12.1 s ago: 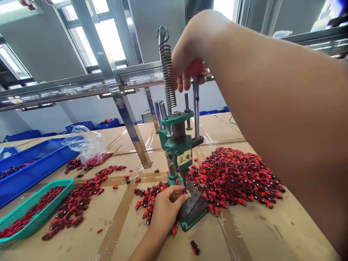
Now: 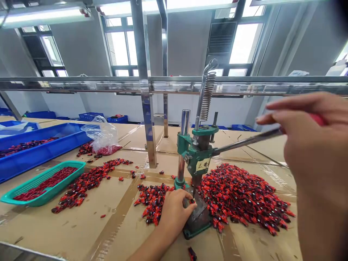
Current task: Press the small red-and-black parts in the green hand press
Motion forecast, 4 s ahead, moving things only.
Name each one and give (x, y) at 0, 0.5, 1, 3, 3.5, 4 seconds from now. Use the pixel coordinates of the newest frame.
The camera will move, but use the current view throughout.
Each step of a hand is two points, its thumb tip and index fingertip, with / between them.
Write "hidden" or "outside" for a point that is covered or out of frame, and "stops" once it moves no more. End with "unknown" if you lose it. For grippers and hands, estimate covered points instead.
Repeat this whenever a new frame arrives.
left hand: (195, 205)/(191, 200) (118, 175)/(117, 172) (121, 175)/(120, 170) (196, 210)/(189, 206) (107, 171)/(108, 170) (116, 174)/(114, 175)

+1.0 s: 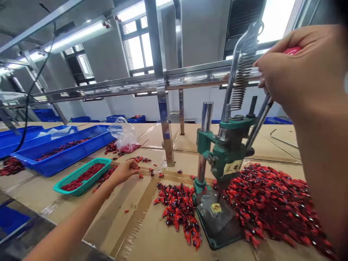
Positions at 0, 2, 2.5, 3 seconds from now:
left hand: (140, 173)/(140, 168) (222, 218)/(214, 212) (127, 169)/(128, 167) (136, 172)/(135, 172)

